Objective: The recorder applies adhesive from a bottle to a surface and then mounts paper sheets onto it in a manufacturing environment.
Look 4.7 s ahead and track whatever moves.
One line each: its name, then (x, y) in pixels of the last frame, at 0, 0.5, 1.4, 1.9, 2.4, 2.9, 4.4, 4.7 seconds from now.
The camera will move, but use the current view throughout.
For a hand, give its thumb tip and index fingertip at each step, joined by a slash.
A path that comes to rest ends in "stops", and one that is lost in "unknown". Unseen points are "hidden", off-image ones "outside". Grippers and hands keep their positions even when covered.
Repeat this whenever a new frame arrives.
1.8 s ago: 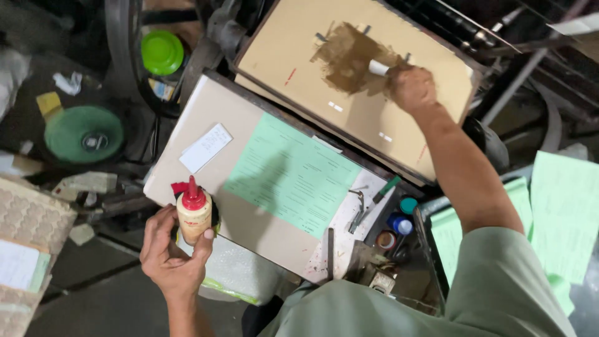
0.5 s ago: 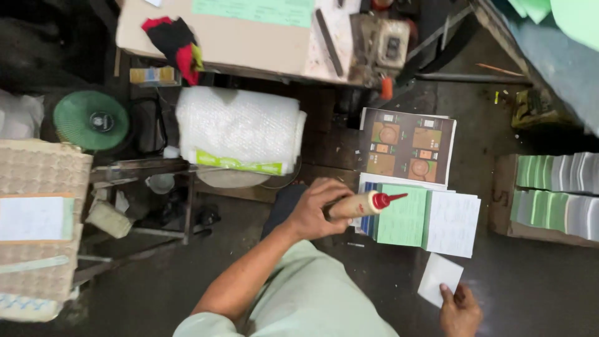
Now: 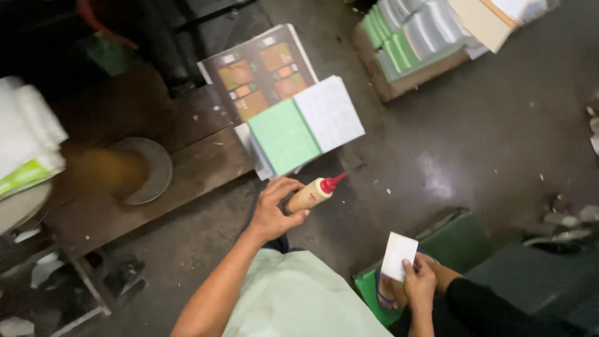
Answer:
glue bottle with red nozzle: (311, 195) (412, 122) outside outside outside outside hidden hidden
small white card: (400, 256) (470, 182) outside outside hidden hidden hidden hidden
left hand: (305, 210)/(302, 187) (413, 134)/(410, 116) (440, 2)/outside outside outside outside outside outside
right hand: (406, 259)/(411, 254) (485, 185)/(487, 183) outside outside outside outside outside outside

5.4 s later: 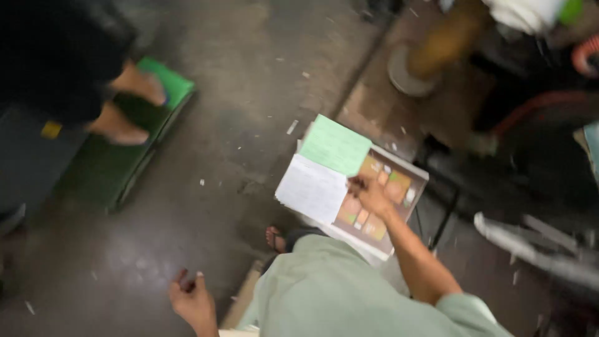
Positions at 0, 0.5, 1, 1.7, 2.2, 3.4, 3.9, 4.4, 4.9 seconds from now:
left hand: (202, 274)/(188, 270) (207, 110)/(203, 96) (245, 30)/(247, 22) outside outside outside outside outside outside
right hand: (350, 186)/(349, 181) (367, 137)/(367, 137) (368, 76)/(371, 84) outside unknown

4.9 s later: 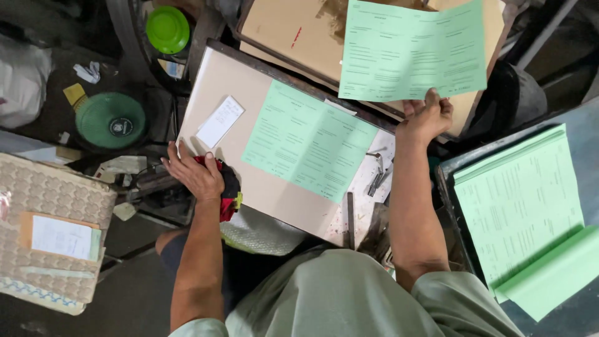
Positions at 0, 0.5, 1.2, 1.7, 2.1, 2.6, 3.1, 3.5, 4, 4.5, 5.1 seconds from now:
green printed paper sheet: (413, 51) (399, 65) (396, 65) (396, 65) (396, 65) (397, 51) (379, 33) (370, 26) (392, 50) (393, 63) (414, 55)
left hand: (208, 152)/(180, 141) (210, 153)/(185, 139) (210, 150)/(185, 138) (208, 153)/(185, 141) (209, 152)/(186, 140) (190, 142)/(172, 130) (186, 139)/(170, 128) stops
right hand: (434, 90)/(441, 93) (405, 117)/(400, 118) (580, 183)/(559, 183) (539, 110)/(527, 96) (559, 99)/(547, 90) (381, 41)/(402, 6) (328, 7)/outside (319, 4)/outside (343, 23)/outside (347, 32)/(379, 2) (394, 19)/(444, 11)

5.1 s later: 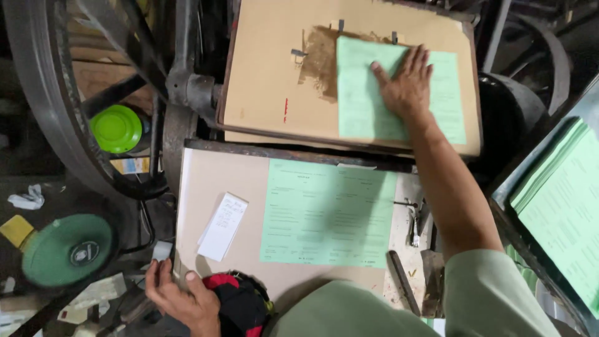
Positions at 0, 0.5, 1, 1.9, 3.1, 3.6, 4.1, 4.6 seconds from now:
green printed paper sheet: (401, 91) (407, 87) (369, 81) (373, 105) (395, 84) (364, 91) (364, 90) (398, 88)
right hand: (373, 65)/(415, 44) (377, 65)/(424, 48) (311, 77)/(319, 44) (317, 95)/(330, 54) (337, 70)/(360, 39) (302, 85)/(315, 45) (305, 87)/(319, 48) (341, 76)/(361, 42)

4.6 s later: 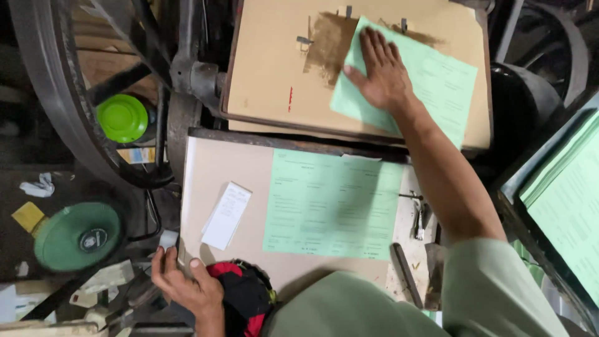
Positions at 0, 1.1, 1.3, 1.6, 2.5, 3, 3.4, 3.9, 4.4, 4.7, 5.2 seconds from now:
green printed paper sheet: (406, 84) (407, 107) (377, 101) (380, 108) (408, 97) (193, 241) (147, 257) (163, 300) (198, 304) (194, 307) (195, 298)
green printed paper sheet: (332, 204) (332, 204) (332, 204) (332, 204) (332, 204) (332, 204) (332, 204) (332, 204) (333, 221) (441, 171) (393, 108)
left hand: (193, 260)/(171, 252) (189, 266)/(167, 256) (189, 267)/(168, 257) (190, 269)/(168, 259) (187, 272)/(161, 261) (228, 236)/(192, 222) (126, 262)/(150, 256) (130, 290)/(142, 282) (152, 277)/(173, 288) (151, 280)/(168, 278) (149, 275)/(169, 273)
right hand: (349, 71)/(370, 36) (346, 84)/(380, 51) (312, 83)/(346, 46) (317, 90)/(341, 52) (348, 78)/(356, 50) (200, 239)/(192, 222) (246, 314)/(226, 305) (288, 240)/(307, 207) (309, 234)/(312, 225) (484, 218)/(480, 215) (369, 90)/(383, 94)

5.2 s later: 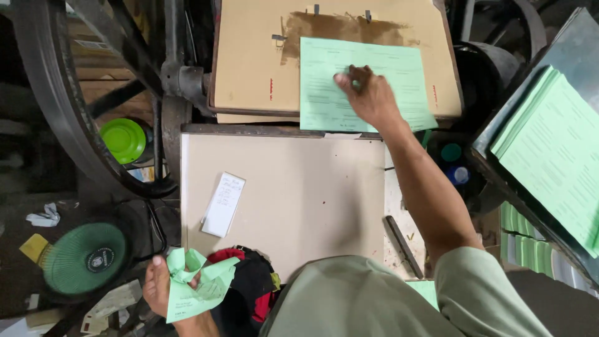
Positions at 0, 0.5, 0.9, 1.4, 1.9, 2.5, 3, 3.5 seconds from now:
green printed paper sheet: (198, 284) (197, 286) (199, 281) (194, 281) (195, 286) (200, 292) (203, 301) (226, 290)
green printed paper sheet: (364, 85) (374, 66) (383, 67) (358, 72) (341, 66) (402, 84) (426, 83) (340, 103)
left hand: (153, 264)/(171, 262) (155, 263)/(172, 264) (157, 258)/(173, 261) (151, 256)/(167, 260) (153, 267)/(169, 273) (159, 267)/(177, 270) (156, 276)/(177, 279) (183, 262)/(206, 261)
right hand: (339, 70)/(354, 74) (347, 42)/(384, 22) (349, 51)/(391, 26) (321, 52)/(344, 22) (286, 62)/(291, 30) (340, 65)/(359, 36) (367, 52)/(393, 28) (278, 90)/(284, 61)

